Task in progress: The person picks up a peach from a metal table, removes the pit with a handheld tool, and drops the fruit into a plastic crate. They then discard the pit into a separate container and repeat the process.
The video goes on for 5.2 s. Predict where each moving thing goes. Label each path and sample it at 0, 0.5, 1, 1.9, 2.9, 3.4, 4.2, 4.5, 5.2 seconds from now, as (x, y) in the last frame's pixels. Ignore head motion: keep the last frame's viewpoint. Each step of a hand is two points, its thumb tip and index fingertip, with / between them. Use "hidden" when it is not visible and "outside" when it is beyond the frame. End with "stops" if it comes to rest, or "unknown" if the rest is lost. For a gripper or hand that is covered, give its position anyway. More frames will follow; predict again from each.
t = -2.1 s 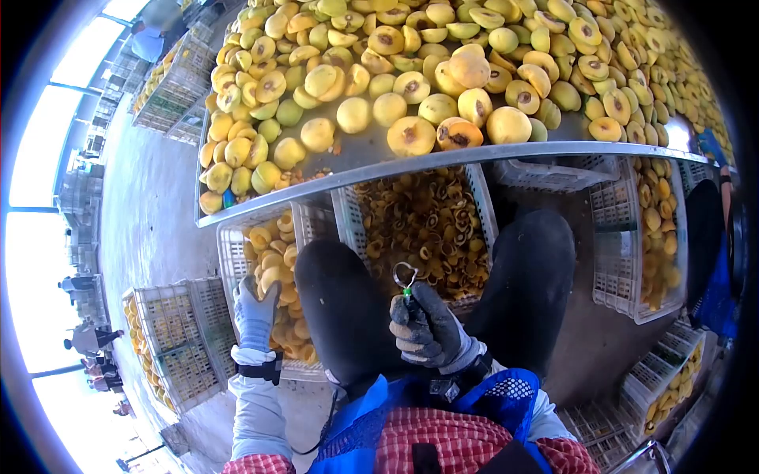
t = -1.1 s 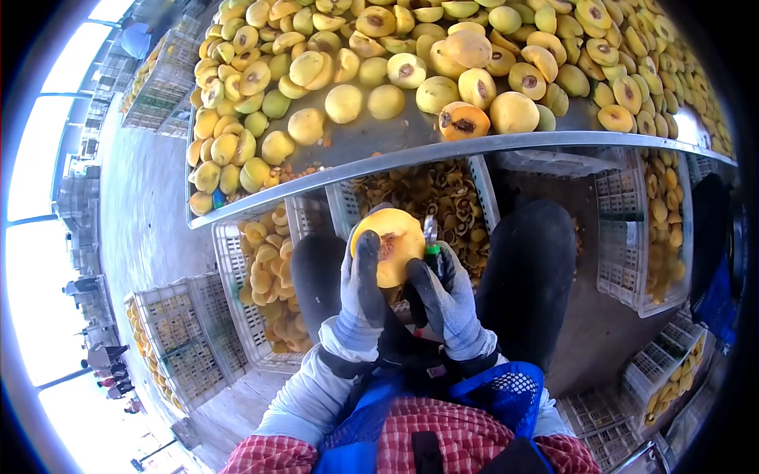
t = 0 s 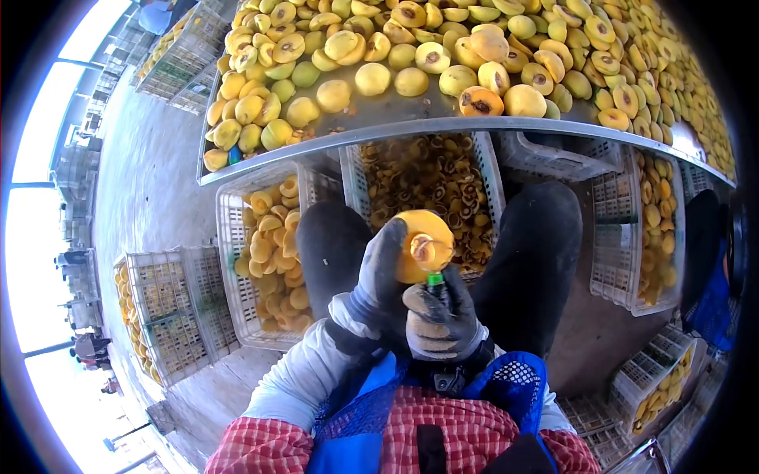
green-collared metal loop pitting tool: (434, 277) (426, 239) (441, 208) (441, 213) (456, 194) (453, 231) (424, 249) (432, 250) (445, 249)
yellow-orange peach half: (421, 245) (291, 252) hidden hidden hidden hidden hidden hidden hidden
yellow peach half: (333, 96) (333, 96) (339, 86) hidden (416, 199) (400, 233) (403, 227) (408, 227) (421, 223)
left hand: (394, 222)/(424, 218) (286, 250)/(279, 234) (352, 95)/(328, 78) (425, 196)/(400, 182) (401, 184)/(422, 183) (413, 236)/(412, 211) (385, 222)/(390, 209) (395, 223)/(391, 209) (417, 223)/(409, 196)
right hand: (449, 261)/(436, 315) (413, 259)/(420, 247) (436, 215)/(428, 215) (440, 220)/(433, 219) (437, 215)/(450, 186) (425, 245)/(440, 227) (419, 265)/(429, 254) (426, 266)/(431, 248) (437, 268)/(446, 236)

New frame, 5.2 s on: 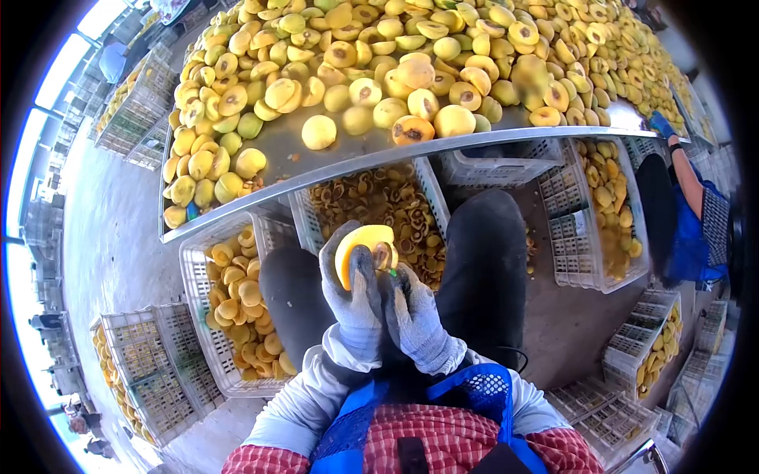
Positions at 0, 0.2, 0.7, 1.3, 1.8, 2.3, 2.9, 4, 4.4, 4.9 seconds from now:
green-collared metal loop pitting tool: (391, 273) (390, 277) (362, 295) (370, 281) (400, 242) (421, 218) (405, 242) (373, 295) (381, 277) (381, 248)
yellow peach half: (319, 132) (319, 132) (319, 132) (319, 132) (319, 132) (346, 144) (350, 247) (371, 266) (245, 288) hidden
left hand: (359, 254)/(350, 231) (367, 249)/(371, 231) (350, 259)/(363, 251) (297, 232)/(301, 230) (335, 151)/(314, 111) (353, 141)/(346, 133) (342, 230)/(348, 220) (366, 257)/(374, 250) (246, 286)/(228, 276) (263, 165)/(248, 143)
right hand: (387, 292)/(390, 261) (389, 289)/(381, 304) (376, 291)/(384, 320) (380, 272)/(375, 304) (410, 237)/(392, 266) (421, 221)/(405, 236) (402, 253)/(404, 249) (384, 283)/(380, 316) (393, 272)/(380, 298) (393, 246)/(375, 271)

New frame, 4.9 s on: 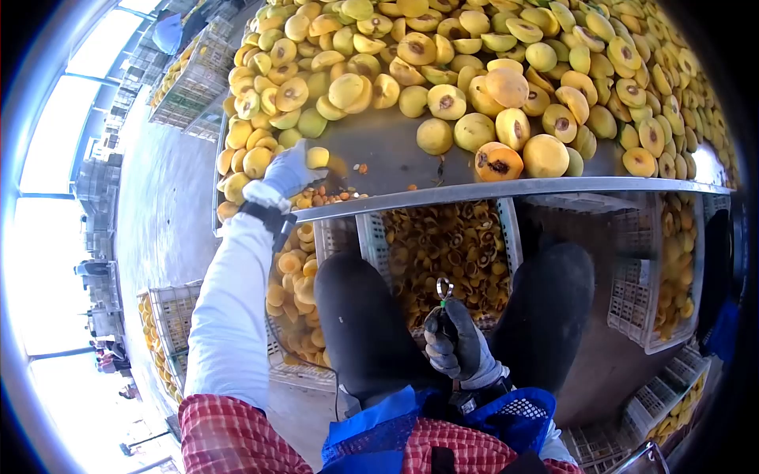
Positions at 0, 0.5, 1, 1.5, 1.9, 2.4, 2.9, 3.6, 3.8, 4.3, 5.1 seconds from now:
green-collared metal loop pitting tool: (444, 303) (432, 310) (417, 349) (399, 367) (411, 360) (404, 374) (408, 345) (455, 289) (462, 274) (455, 282) (440, 293)
yellow peach half: (314, 158) (415, 287) (414, 323) (399, 338) (410, 333) (412, 343) hidden hidden hidden hidden hidden
yellow peach half: hidden hidden hidden hidden hidden hidden hidden hidden hidden (362, 138) (421, 262)
left hand: (325, 174)/(308, 146) (404, 284)/(416, 260) (411, 315)/(428, 295) (390, 327)/(411, 318) (404, 331)/(408, 316) (395, 330)/(416, 324) (284, 327)/(264, 313) (405, 65)/(383, 34) (371, 57)/(344, 35) (364, 148)/(338, 114) (414, 252)/(409, 232)
right hand: (456, 301)/(432, 328) (427, 325)/(428, 308) (430, 350)/(409, 387) (411, 354)/(399, 392) (427, 350)/(411, 388) (418, 363)/(407, 401) (420, 345)/(398, 371) (441, 296)/(437, 302) (452, 279)/(445, 286) (450, 287)/(436, 289) (438, 311)/(441, 296)

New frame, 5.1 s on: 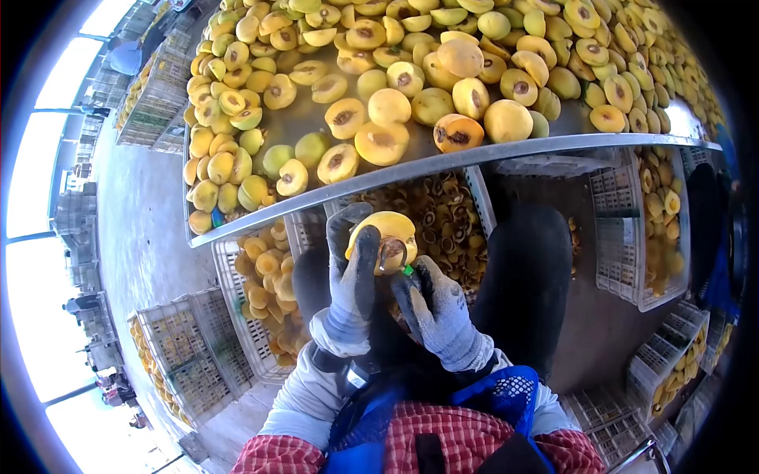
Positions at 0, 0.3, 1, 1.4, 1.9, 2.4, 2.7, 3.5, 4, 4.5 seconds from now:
green-collared metal loop pitting tool: (408, 270) (419, 270) (415, 323) (418, 331) (436, 324) (425, 337) (417, 341) (399, 310) (412, 249) (393, 297)
yellow peach half: (382, 241) (385, 272) (387, 307) (391, 313) (411, 307) (418, 314) (416, 309) hidden hidden hidden
yellow peach half: (338, 164) (338, 164) (338, 164) (338, 164) (338, 164) (338, 164) (338, 164) (338, 163) (376, 238) (370, 285)
left hand: (372, 230)/(367, 212) (394, 273)/(377, 240) (372, 303)/(369, 274) (385, 304)/(386, 283) (410, 305)/(411, 277) (425, 310)/(436, 284) (399, 292)/(424, 288) (340, 172)/(309, 168) (373, 239)/(370, 209) (343, 280)/(351, 257)
right hand: (409, 289)/(410, 274) (409, 287)/(420, 268) (407, 340)/(416, 324) (412, 346)/(407, 321) (425, 340)/(425, 316) (433, 343)/(418, 372) (432, 330)/(416, 371) (411, 302)/(393, 335) (410, 260)/(395, 271) (385, 309)/(393, 301)

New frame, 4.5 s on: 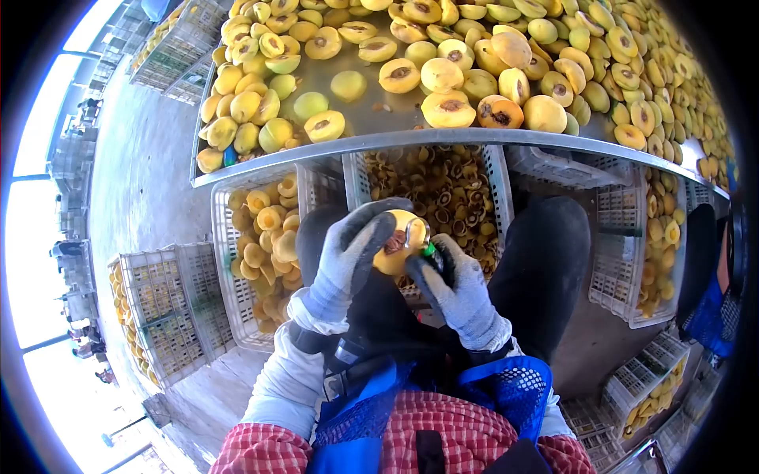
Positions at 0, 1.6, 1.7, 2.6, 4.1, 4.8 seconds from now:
green-collared metal loop pitting tool: (429, 250) (447, 277) (441, 278) (439, 244) (453, 229) (438, 263)
yellow peach half: (397, 241) (312, 258) hidden hidden hidden hidden
small yellow peach half: (325, 126) (325, 126) (325, 126) (434, 213) hidden hidden
greenish peach half: (347, 85) (347, 85) (347, 85) (347, 85) (368, 72) (424, 233)
left hand: (382, 222)/(389, 202) (326, 261)/(296, 243) (276, 254)/(259, 244) (415, 195)/(430, 190) (374, 80)/(371, 63) (417, 226)/(424, 214)
right hand: (421, 262)/(428, 255) (461, 268)/(443, 304) (456, 269)/(431, 306) (436, 256)/(433, 240) (464, 230)/(440, 258) (433, 275)/(431, 250)

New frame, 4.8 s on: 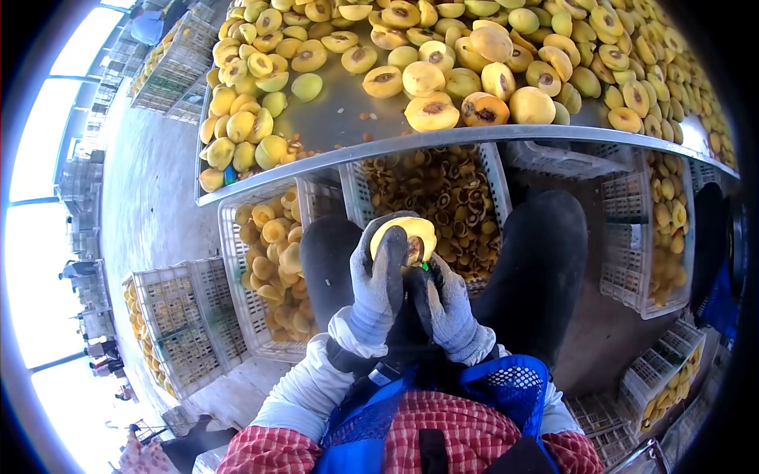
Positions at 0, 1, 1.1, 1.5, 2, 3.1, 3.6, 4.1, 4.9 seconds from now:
green-collared metal loop pitting tool: (423, 267) (407, 301) (407, 298) (415, 292) (421, 256) (447, 254) (455, 281) (443, 238) (434, 262)
greenish peach half: (403, 239) (422, 260) (420, 261) (408, 237) hidden hidden hidden hidden hidden
large yellow peach half: (432, 114) (432, 114) (432, 114) (432, 114) (432, 114) (423, 228) (401, 248) hidden hidden
yellow peach half: (383, 82) (383, 82) (383, 82) (383, 82) (383, 82) (383, 82) (383, 82) (385, 81) (412, 236)
left hand: (396, 233)/(405, 220) (388, 255)/(415, 256) (387, 253)/(417, 256) (367, 230)/(394, 223) (349, 203)/(330, 184) (429, 224)/(416, 195) (371, 235)/(396, 232) (391, 84)/(362, 79) (411, 220)/(414, 204)
right hand: (418, 279)/(416, 255) (423, 290)/(395, 334) (423, 286)/(398, 327) (431, 277)/(415, 326) (434, 251)/(419, 293) (438, 265)/(436, 251) (471, 268)/(446, 313) (450, 235)/(429, 269) (426, 273)/(422, 252)

